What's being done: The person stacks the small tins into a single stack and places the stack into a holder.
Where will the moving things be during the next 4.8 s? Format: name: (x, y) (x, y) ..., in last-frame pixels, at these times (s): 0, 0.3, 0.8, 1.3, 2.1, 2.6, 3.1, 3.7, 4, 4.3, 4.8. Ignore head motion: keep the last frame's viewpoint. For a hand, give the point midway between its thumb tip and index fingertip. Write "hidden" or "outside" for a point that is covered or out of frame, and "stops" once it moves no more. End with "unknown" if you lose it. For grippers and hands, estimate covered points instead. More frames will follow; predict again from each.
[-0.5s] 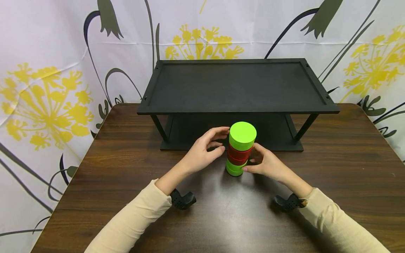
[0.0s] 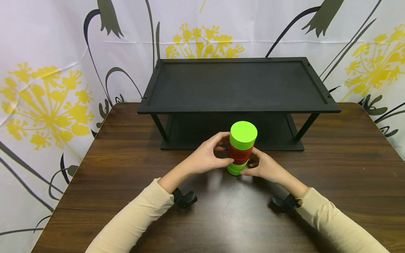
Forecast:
stack of green and red tins: (240, 152) (240, 152) (240, 152) (240, 152) (239, 152) (238, 152) (237, 148) (235, 141) (234, 138) (232, 136) (231, 129)
left hand: (226, 147) (226, 148) (227, 148) (227, 148) (228, 149) (227, 148) (226, 145) (222, 137) (221, 134) (219, 131) (217, 122)
right hand: (232, 160) (231, 163) (230, 163) (230, 163) (230, 162) (228, 162) (229, 160) (227, 156) (226, 154) (224, 153) (222, 148)

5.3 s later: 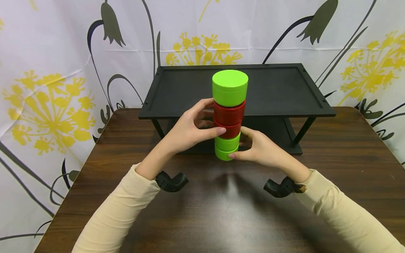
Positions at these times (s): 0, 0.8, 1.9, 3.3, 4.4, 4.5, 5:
stack of green and red tins: (228, 123) (228, 99) (224, 68) stops
left hand: (215, 116) (213, 92) (209, 62) (211, 61) (212, 62) (212, 62) (194, 56)
right hand: (220, 144) (222, 129) (219, 105) (219, 96) (220, 94) (220, 94) (231, 84)

